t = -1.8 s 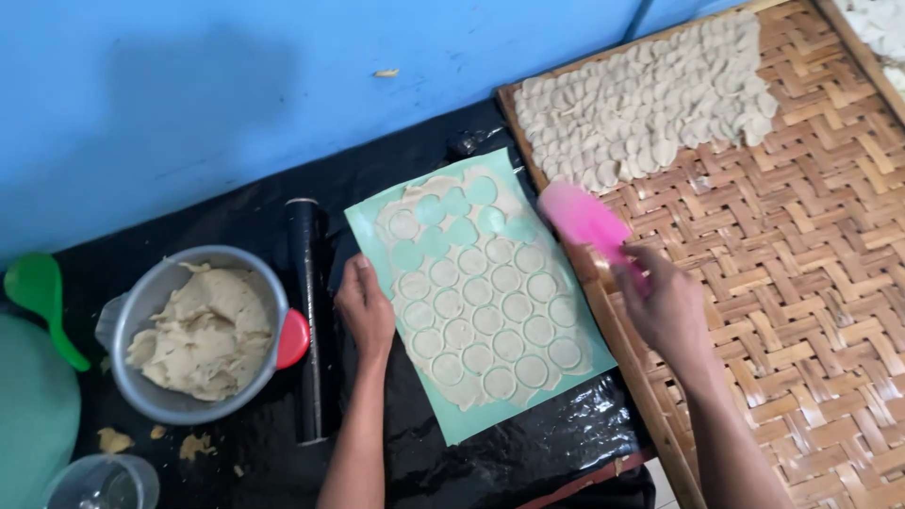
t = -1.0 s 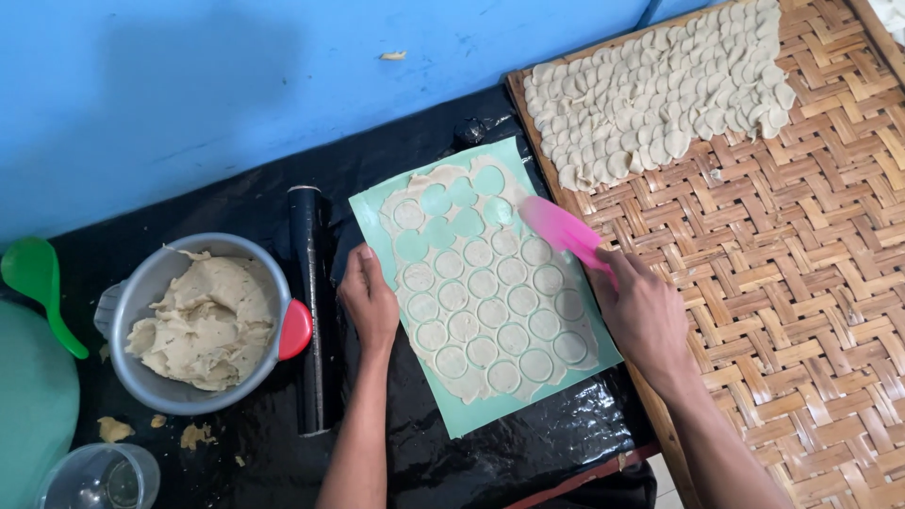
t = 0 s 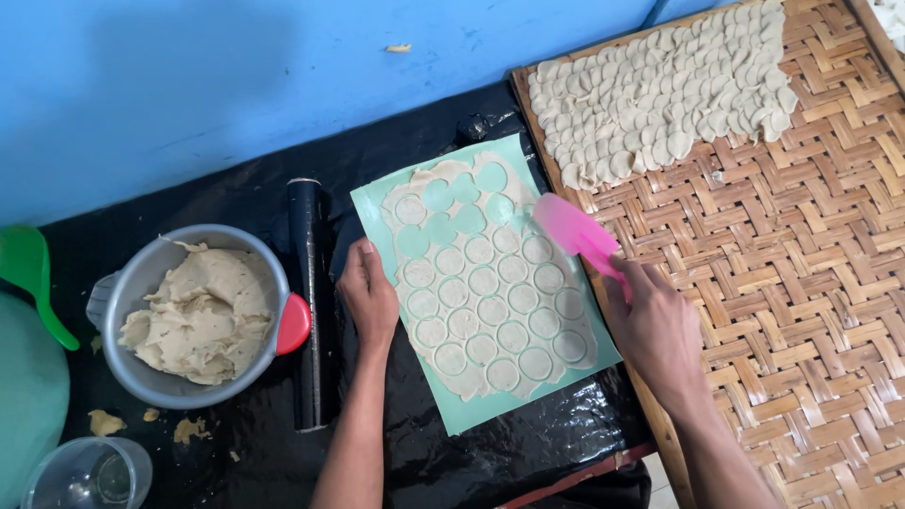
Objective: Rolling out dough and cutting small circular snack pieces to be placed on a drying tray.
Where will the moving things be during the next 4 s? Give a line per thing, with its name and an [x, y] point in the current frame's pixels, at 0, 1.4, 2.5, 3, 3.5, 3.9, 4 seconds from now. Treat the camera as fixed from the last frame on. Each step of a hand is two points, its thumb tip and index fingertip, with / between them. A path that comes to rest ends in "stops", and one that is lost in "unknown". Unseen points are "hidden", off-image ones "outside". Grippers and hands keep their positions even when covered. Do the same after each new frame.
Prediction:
pink plastic spatula: [581, 236] [572, 249] [726, 178] [749, 180] [652, 255] [518, 359] [440, 419]
small dough circle: [506, 239] [506, 239] [710, 135] hidden hidden hidden hidden
right hand: [607, 280]/[613, 263] [603, 286]/[611, 266] [727, 225]/[735, 218] [752, 224]/[767, 218] [513, 206]/[409, 75] [704, 472]/[651, 403] [681, 415]/[647, 368]

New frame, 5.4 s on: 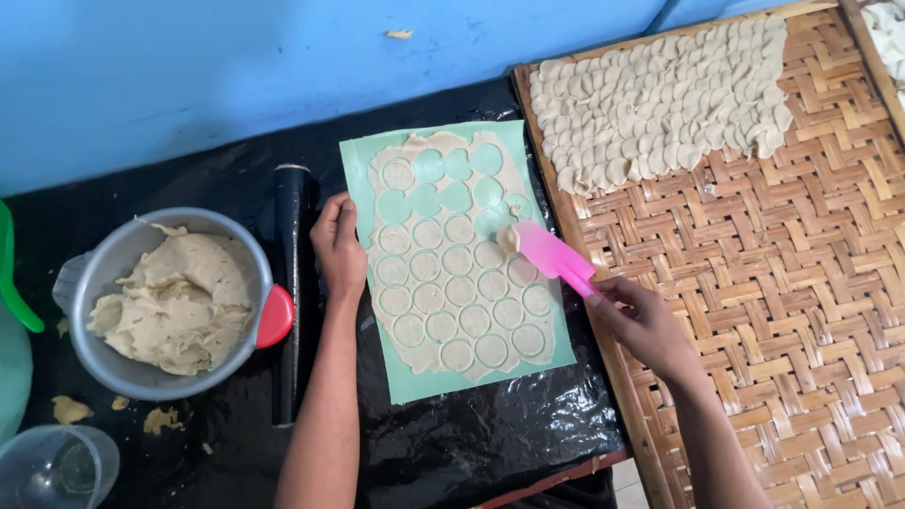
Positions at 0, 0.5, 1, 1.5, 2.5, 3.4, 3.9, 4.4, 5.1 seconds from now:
pink plastic spatula: [556, 259] [736, 204] [755, 187] [725, 226] [569, 257] [576, 272] [571, 270] [565, 270] [698, 214]
green plastic mat with rolled dough: [455, 262] [457, 260] [457, 260] [477, 241] [481, 250] stops
small dough circle: [509, 239] [725, 158] hidden hidden hidden hidden hidden hidden hidden
small dough circle: [489, 254] [489, 254] [489, 254] [489, 254] [489, 254] [489, 254] [489, 254] [517, 251] [686, 174]
left hand: [348, 203]/[360, 197] [357, 201]/[367, 194] [360, 197]/[369, 190] [372, 183]/[382, 176] [384, 184]/[396, 179] [385, 185]/[398, 179] [387, 186]/[397, 180] stops
right hand: [592, 301]/[590, 293] [732, 252]/[734, 245] [754, 233]/[768, 226] [723, 285]/[733, 273] [600, 303]/[606, 287] [608, 315]/[615, 307] [602, 310]/[612, 301] [602, 312]/[608, 293] [708, 265]/[707, 261]

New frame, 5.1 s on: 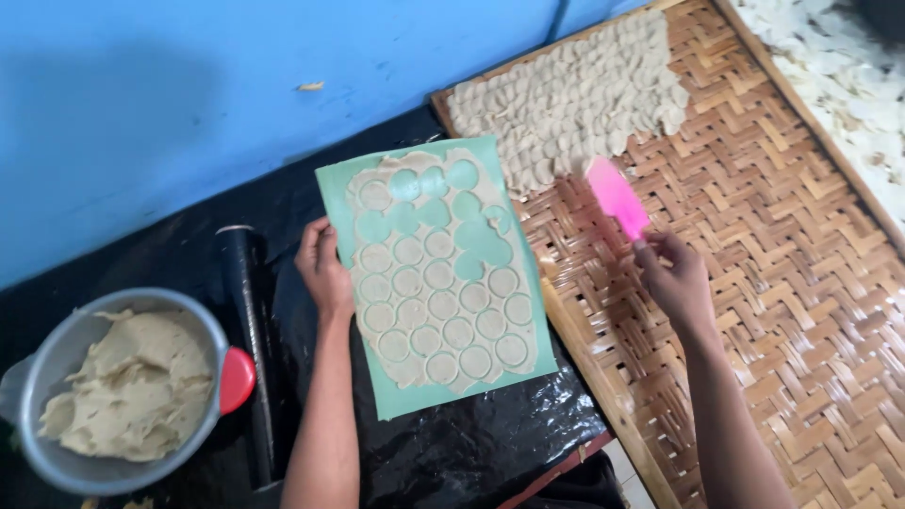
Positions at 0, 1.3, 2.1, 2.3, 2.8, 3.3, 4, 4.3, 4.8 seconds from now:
pink plastic spatula: [619, 199] [488, 246] [494, 247] [484, 259] [487, 232] [487, 252] [507, 231] [633, 192] [640, 166]
small dough circle: [438, 243] [438, 243] [438, 243] [438, 243] [438, 243] [438, 243] [464, 208] [607, 155] [618, 138]
right hand: [639, 243]/[639, 239] [524, 283]/[527, 265] [529, 290]/[533, 272] [520, 295]/[524, 278] [520, 271]/[525, 256] [517, 288]/[524, 271] [541, 276]/[542, 267] [643, 234]/[649, 227] [662, 223]/[662, 195]

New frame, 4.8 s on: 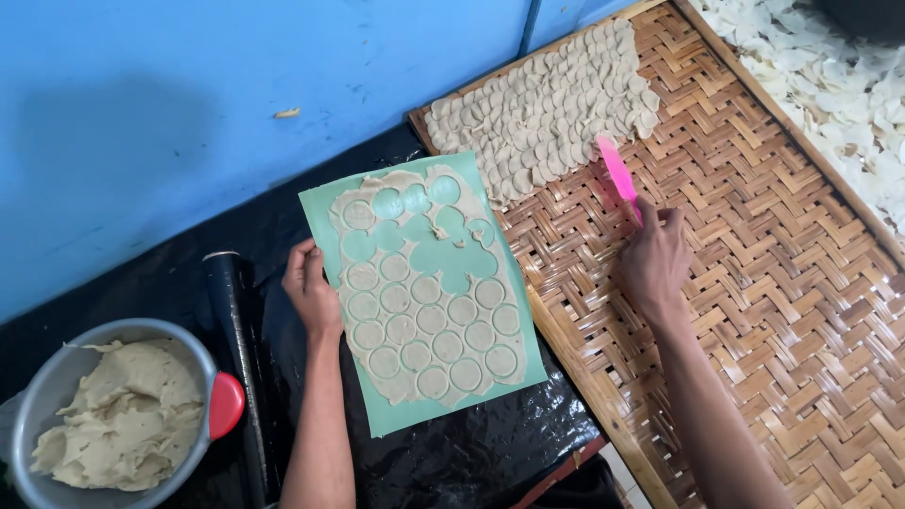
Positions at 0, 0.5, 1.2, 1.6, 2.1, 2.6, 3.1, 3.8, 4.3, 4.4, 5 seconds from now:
pink plastic spatula: [618, 173] [537, 217] [440, 270] [438, 273] [445, 280] [446, 281] [446, 275] [507, 232] [670, 165] [662, 160] [657, 165]
small dough circle: [394, 267] [394, 267] [394, 267] [394, 267] [394, 267] [394, 267] [395, 270] [471, 210] [655, 130] [646, 126] hidden
right hand: [644, 227]/[642, 200] [561, 266]/[566, 242] [475, 306]/[474, 286] [471, 312]/[474, 288] [479, 316]/[485, 292] [478, 316]/[486, 294] [481, 309]/[486, 286] [545, 276]/[541, 266] [675, 207]/[685, 200] [671, 201]/[680, 193] [661, 215]/[671, 198]

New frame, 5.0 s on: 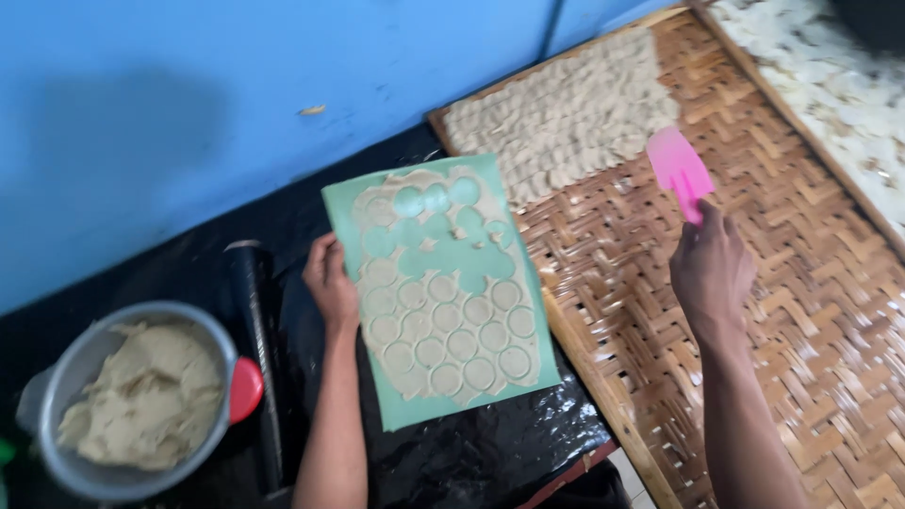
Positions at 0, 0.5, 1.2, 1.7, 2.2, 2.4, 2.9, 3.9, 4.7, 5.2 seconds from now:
pink plastic spatula: [682, 173] [431, 275] [432, 267] [422, 268] [428, 268] [425, 269] [421, 273] [683, 172] [537, 238] [414, 247]
green plastic mat with rolled dough: [441, 290] [436, 284] [434, 281] [433, 282] [434, 282] [435, 284] [433, 287] [441, 290] [424, 292] [413, 308]
small dough circle: [382, 271] [382, 271] [382, 271] [382, 271] [382, 271] [381, 270] [376, 268] [664, 134] hidden hidden
left hand: [337, 246]/[342, 239] [330, 244]/[339, 233] [329, 243]/[341, 233] [328, 243]/[339, 232] [330, 243]/[342, 233] [329, 243]/[341, 234] [321, 243]/[342, 234] [330, 242]/[347, 233] [325, 260]/[332, 237] [314, 275]/[324, 261]
right hand: [684, 224]/[694, 207] [471, 312]/[470, 288] [472, 305]/[466, 284] [463, 302]/[460, 282] [466, 305]/[464, 284] [469, 301]/[463, 277] [469, 302]/[463, 290] [687, 211]/[698, 201] [561, 289]/[565, 268] [448, 289]/[447, 267]

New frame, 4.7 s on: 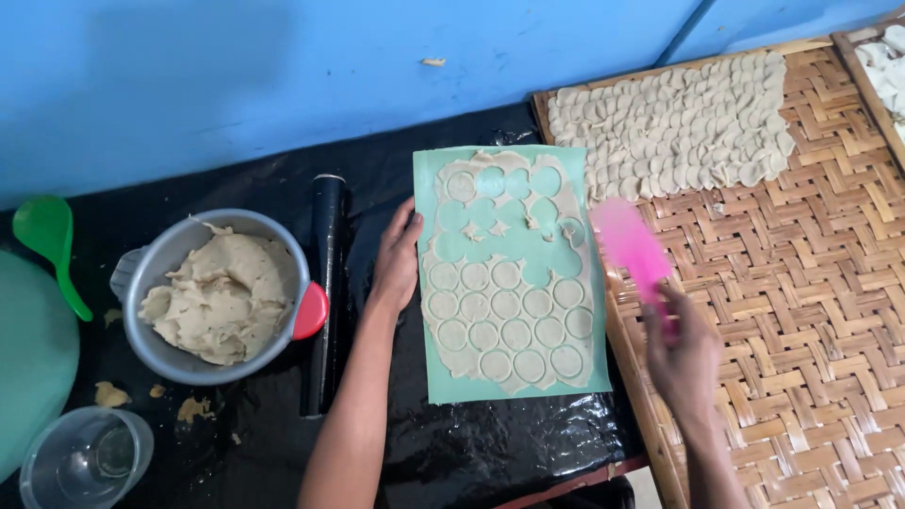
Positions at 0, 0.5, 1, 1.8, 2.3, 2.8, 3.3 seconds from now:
pink plastic spatula: [636, 250] [512, 226] [521, 228] [503, 207] [503, 210] [500, 217] [680, 221]
green plastic mat with rolled dough: [509, 273] [494, 286] stops
small dough circle: [461, 185] [461, 185] [461, 185] [461, 185] [461, 185] [453, 201] [672, 180]
left hand: [419, 216]/[429, 196] [405, 228]/[415, 216] [406, 229]/[418, 216] [407, 227]/[416, 214] [410, 227]/[417, 215] [409, 229]/[419, 218] [406, 237]/[417, 227]
right hand: [648, 307]/[657, 288] [537, 276]/[540, 254] [552, 282]/[553, 259] [541, 255]/[537, 231] [539, 254]/[539, 231] [536, 259]/[537, 240] [688, 274]/[691, 263]

